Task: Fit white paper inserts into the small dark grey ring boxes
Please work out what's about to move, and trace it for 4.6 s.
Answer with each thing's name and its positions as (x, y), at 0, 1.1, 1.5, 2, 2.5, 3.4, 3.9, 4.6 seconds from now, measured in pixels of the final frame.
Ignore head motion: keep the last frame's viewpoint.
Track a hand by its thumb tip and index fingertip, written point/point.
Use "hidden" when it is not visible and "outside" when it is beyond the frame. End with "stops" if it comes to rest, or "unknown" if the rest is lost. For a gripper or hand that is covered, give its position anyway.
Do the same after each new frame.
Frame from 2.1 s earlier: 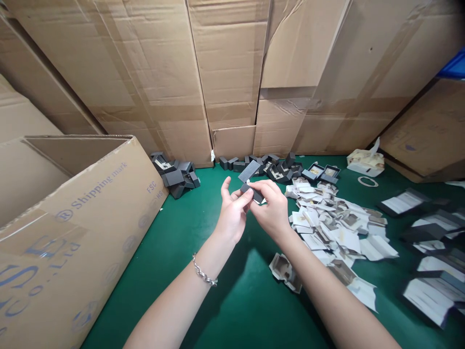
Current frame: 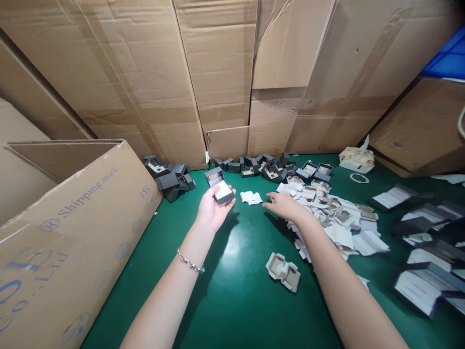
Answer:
dark grey ring box: (219, 187) (230, 189) (244, 196) (251, 199) (248, 196) (248, 196) (253, 197) (253, 199)
flat white paper insert: hidden hidden (267, 181) (250, 194) (247, 194) (246, 193) (250, 190) (251, 197)
left hand: (220, 188)/(224, 183) (230, 190)/(232, 184) (247, 198)/(249, 192) (257, 202)/(255, 191) (249, 195)/(251, 187) (250, 198)/(251, 188) (252, 201)/(255, 190) (257, 203)/(251, 183)
right hand: (265, 202)/(266, 195) (309, 187)/(311, 190) (275, 179)/(275, 182) (258, 186)/(253, 190) (256, 186)/(252, 189) (251, 187)/(248, 191) (257, 184)/(257, 181) (264, 185)/(263, 181)

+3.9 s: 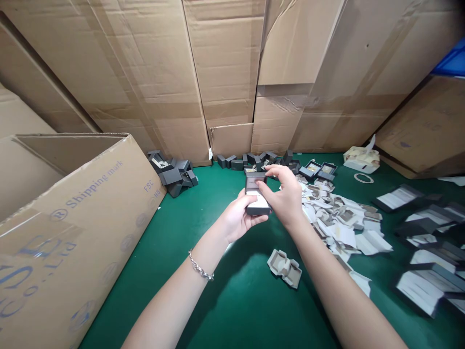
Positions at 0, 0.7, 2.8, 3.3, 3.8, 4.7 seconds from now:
dark grey ring box: (170, 176) (170, 176) (169, 176) (172, 174) (167, 165) (227, 180)
pile of white paper inserts: (336, 218) (336, 218) (336, 218) (336, 218) (336, 218) (299, 208)
left hand: (256, 197)/(259, 187) (261, 199)/(255, 180) (170, 182)/(167, 175) (178, 180)/(174, 167) (175, 167)/(163, 156) (217, 172)/(220, 173)

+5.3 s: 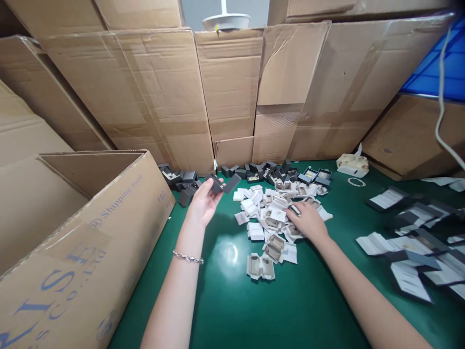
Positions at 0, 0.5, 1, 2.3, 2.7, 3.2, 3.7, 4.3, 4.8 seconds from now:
dark grey ring box: (224, 185) (226, 183) (223, 181) (209, 181) (220, 182) (231, 185) (227, 192) (230, 193) (240, 197)
flat white paper insert with glue spot: hidden (299, 210) (299, 210) (299, 210) (299, 210) (299, 210) (299, 221) (292, 194) (264, 183)
pile of white paper inserts: (275, 213) (241, 220) (238, 212) (248, 197) stops
white paper insert with two grey trays: (260, 267) (260, 267) (221, 260) (212, 246) (212, 246) (212, 246) hidden hidden hidden
left hand: (212, 179)/(215, 179) (215, 179)/(216, 178) (211, 176)/(213, 177) (197, 178)/(201, 177) (209, 178)/(211, 178) (218, 179)/(222, 179) (213, 179)/(228, 176) (220, 183)/(233, 179) (233, 182)/(241, 178)
right hand: (286, 209)/(291, 204) (256, 221)/(258, 203) (229, 276)/(225, 233) (296, 180)/(306, 183) (278, 190)/(281, 195) (296, 215)/(298, 212) (297, 228)/(296, 221) (286, 200)/(289, 204) (263, 199)/(257, 200)

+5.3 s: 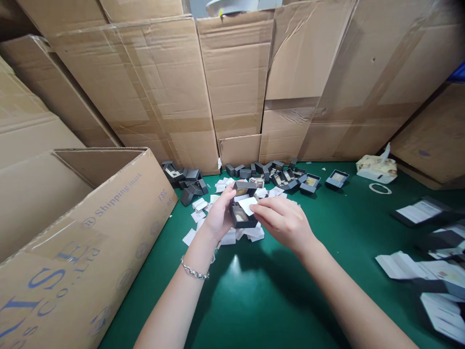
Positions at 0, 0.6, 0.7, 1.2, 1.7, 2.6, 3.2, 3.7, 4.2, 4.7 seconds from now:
left hand: (237, 189)/(244, 181) (238, 186)/(249, 184) (239, 188)/(249, 184) (241, 192)/(251, 187) (243, 194)/(252, 188) (242, 195)/(245, 183) (252, 202)/(245, 191) (249, 201)/(246, 196) (247, 201)/(247, 196) (247, 204)/(245, 198)
right hand: (257, 209)/(252, 209) (258, 206)/(254, 208) (256, 206)/(254, 210) (250, 216)/(251, 218) (254, 219)/(251, 225) (245, 225)/(249, 233) (255, 222)/(247, 219) (255, 223)/(249, 220) stops

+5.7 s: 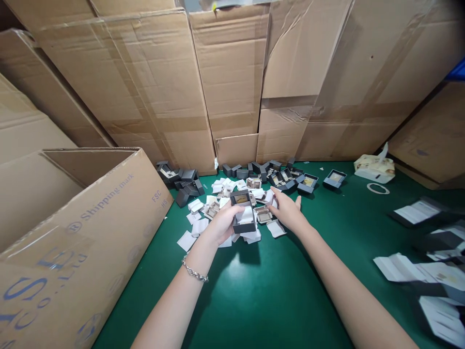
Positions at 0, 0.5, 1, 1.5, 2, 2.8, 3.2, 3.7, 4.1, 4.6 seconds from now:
dark grey ring box: (243, 212) (246, 208) (246, 205) (247, 205) (252, 204) (249, 204) (251, 207) (254, 213) (252, 214) (256, 216)
folded white paper insert: (270, 198) (273, 188) (269, 189) (259, 196) (267, 191) (257, 197) (254, 200) (251, 204) (252, 208) (253, 208)
left hand: (248, 208)/(247, 200) (246, 201)/(245, 187) (246, 201)/(243, 190) (249, 205)/(246, 189) (255, 211)/(246, 185) (262, 216)/(250, 190) (257, 216)/(253, 194) (245, 196)/(259, 201) (247, 195)/(257, 203) (249, 198)/(259, 197)
right hand: (271, 205)/(270, 188) (271, 195)/(272, 177) (261, 189)/(270, 181) (250, 208)/(260, 189) (259, 199)/(268, 183) (252, 210)/(254, 188) (258, 202)/(250, 193) (261, 203)/(249, 192) (259, 203)/(251, 203) (260, 202)/(254, 200)

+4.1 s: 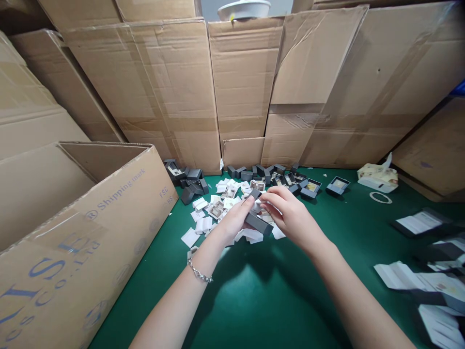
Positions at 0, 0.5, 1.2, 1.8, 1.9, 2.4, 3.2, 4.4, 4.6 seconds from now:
dark grey ring box: (257, 213) (261, 215) (259, 216) (263, 220) (255, 213) (264, 195) (254, 204) stops
folded white paper insert: (258, 207) (260, 207) (258, 211) (260, 215) (254, 208) (263, 192) (251, 205) stops
left hand: (253, 195)/(262, 204) (256, 197)/(265, 198) (256, 197)/(264, 201) (248, 198)/(268, 198) (238, 198)/(259, 191) (254, 199)/(244, 179) (257, 212)/(256, 192) (254, 209)/(249, 188) (255, 210)/(248, 186)
right hand: (265, 203)/(257, 203) (266, 202)/(261, 200) (263, 203)/(256, 203) (270, 196)/(267, 181) (268, 200)/(262, 182) (261, 212)/(263, 181) (258, 210)/(249, 203) (256, 207)/(253, 202) (256, 208)/(253, 205)

